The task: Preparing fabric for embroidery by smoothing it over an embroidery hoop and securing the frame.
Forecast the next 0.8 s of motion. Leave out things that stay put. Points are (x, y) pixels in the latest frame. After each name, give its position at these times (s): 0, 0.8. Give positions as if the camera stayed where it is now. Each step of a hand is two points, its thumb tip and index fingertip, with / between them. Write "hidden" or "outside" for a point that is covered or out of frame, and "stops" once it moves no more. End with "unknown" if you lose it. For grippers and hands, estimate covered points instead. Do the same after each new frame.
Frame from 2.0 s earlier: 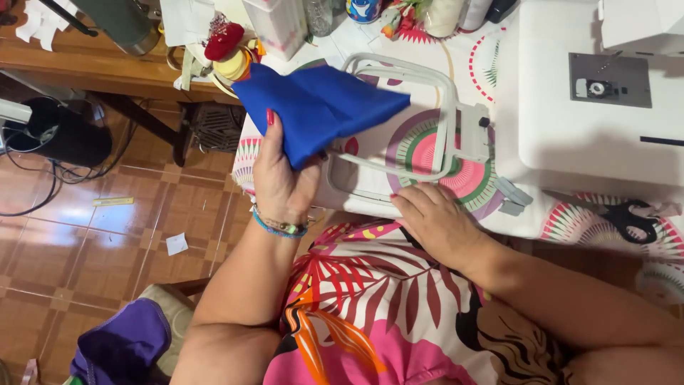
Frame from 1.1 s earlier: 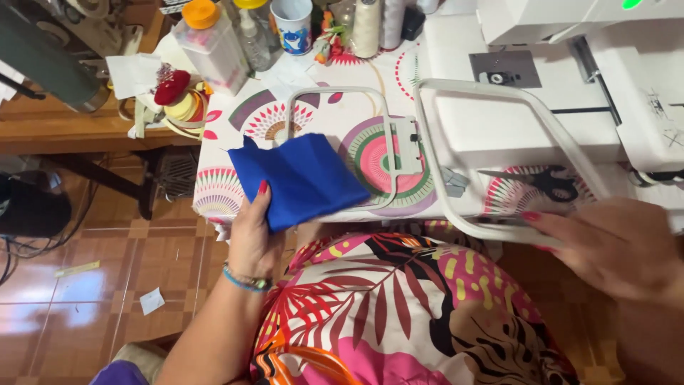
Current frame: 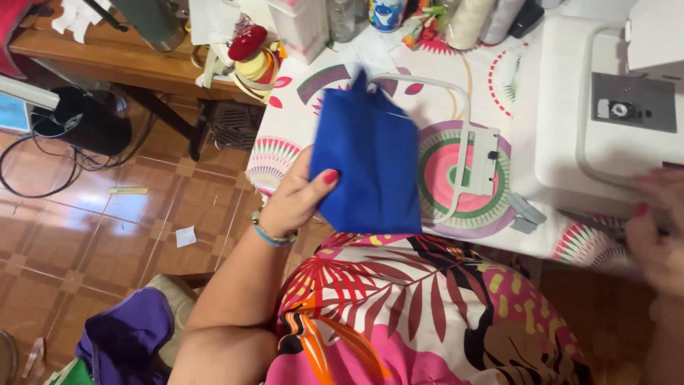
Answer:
blue fabric with white backing: (367, 160) (418, 194)
left hand: (333, 172)/(341, 151) (406, 244)/(409, 231)

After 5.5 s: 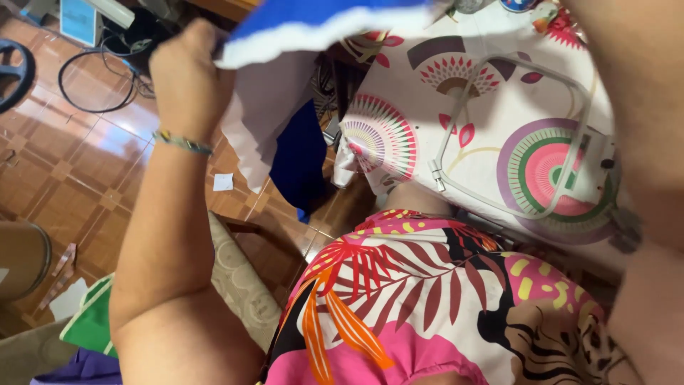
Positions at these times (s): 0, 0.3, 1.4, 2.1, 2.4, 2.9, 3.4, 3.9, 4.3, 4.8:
blue fabric with white backing: (310, 32) (513, 83) (469, 158) (466, 149) (470, 143) (494, 160) (507, 162) (448, 137) (458, 143) (451, 139)
left hand: (221, 56)/(219, 50) (352, 134)/(352, 128) (467, 67)/(470, 52) (478, 48)/(473, 50) (475, 39)/(472, 33) (457, 74)/(434, 67) (431, 84)/(415, 76) (415, 37)/(394, 15) (436, 46)/(431, 29) (445, 32)/(442, 31)

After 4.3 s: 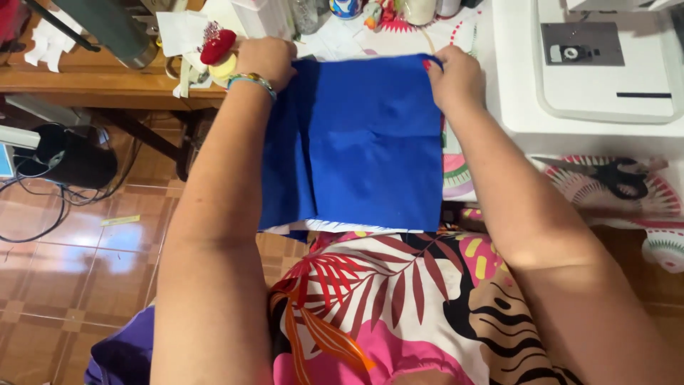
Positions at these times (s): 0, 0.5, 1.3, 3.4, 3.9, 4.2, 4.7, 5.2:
blue fabric with white backing: (347, 144) (345, 143) (342, 139) (339, 134) (342, 134) (344, 129) stops
left hand: (294, 72)/(284, 60) (300, 58)/(300, 58) (366, 107)/(347, 63) (365, 109)/(346, 61) unknown
right hand: (432, 64)/(434, 64) (430, 72)/(438, 76) (438, 66)/(440, 63) (443, 150)/(429, 125) (447, 199)/(430, 177) (450, 175)/(444, 172) (436, 186)/(411, 169) (440, 180)/(410, 172)

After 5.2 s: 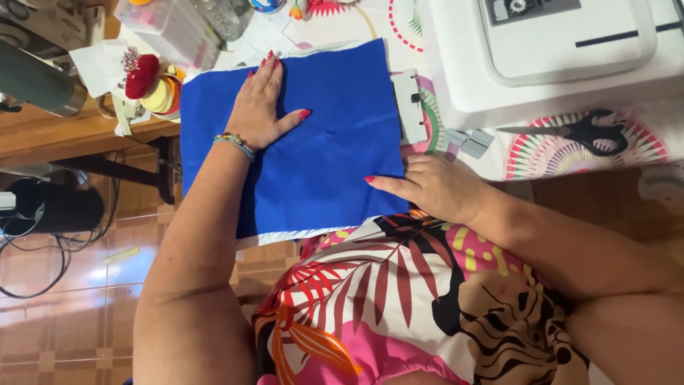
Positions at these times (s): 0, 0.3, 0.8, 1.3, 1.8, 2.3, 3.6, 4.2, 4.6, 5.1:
right hand: (406, 179)/(370, 180) (403, 174)/(374, 179) (402, 178)/(389, 179) (398, 175)/(386, 182) (400, 186)/(377, 189) (395, 184)/(378, 189) (416, 178)/(383, 183) (362, 110)/(363, 75) (363, 95)/(374, 60) (358, 92)/(369, 56)

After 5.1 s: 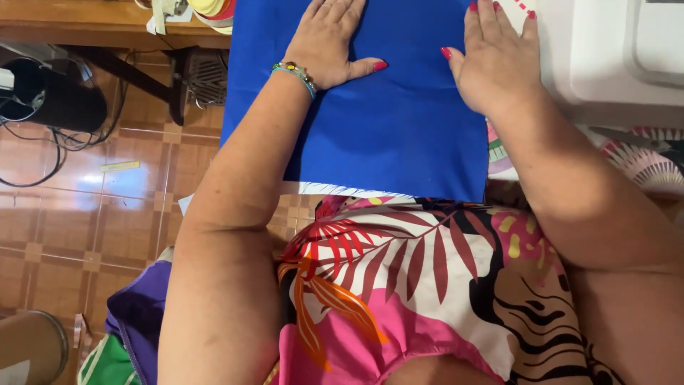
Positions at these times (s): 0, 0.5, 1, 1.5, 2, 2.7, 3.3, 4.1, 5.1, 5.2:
right hand: (449, 48)/(472, 8) (458, 49)/(475, 10) (457, 50)/(474, 13) (456, 50)/(474, 12) (477, 1)/outside outside outside outside (666, 124)/outside (663, 135)/(680, 105)

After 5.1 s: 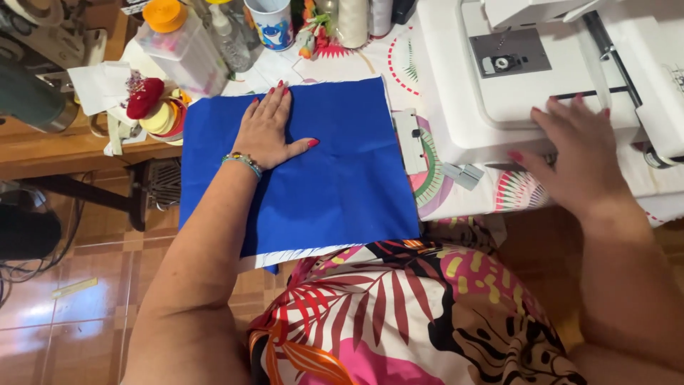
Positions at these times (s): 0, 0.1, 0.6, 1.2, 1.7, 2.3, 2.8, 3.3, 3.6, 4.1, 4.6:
white inner embroidery hoop frame: (534, 59) (534, 59) (372, 137) (326, 148) (336, 144) (338, 146) (338, 147) (336, 150) (337, 151) (336, 148) (338, 144)
left hand: (315, 141)/(289, 89) (315, 141)/(289, 90) (314, 143)/(290, 91) (315, 141)/(289, 90) (316, 141)/(288, 90) (284, 113)/(287, 86) (279, 100)/(281, 87) (281, 103)/(285, 92) (284, 101)/(285, 91) (283, 106)/(286, 83) (339, 176)/(348, 143)
right hand: (521, 150)/(534, 114) (525, 157)/(525, 136) (372, 218)/(380, 223) (336, 215)/(310, 202) (379, 127)/(373, 108) (382, 128)/(374, 110) (381, 127)/(373, 111) (380, 129)/(372, 111) (381, 129)/(373, 112) (380, 131)/(372, 110) (384, 125)/(376, 109)

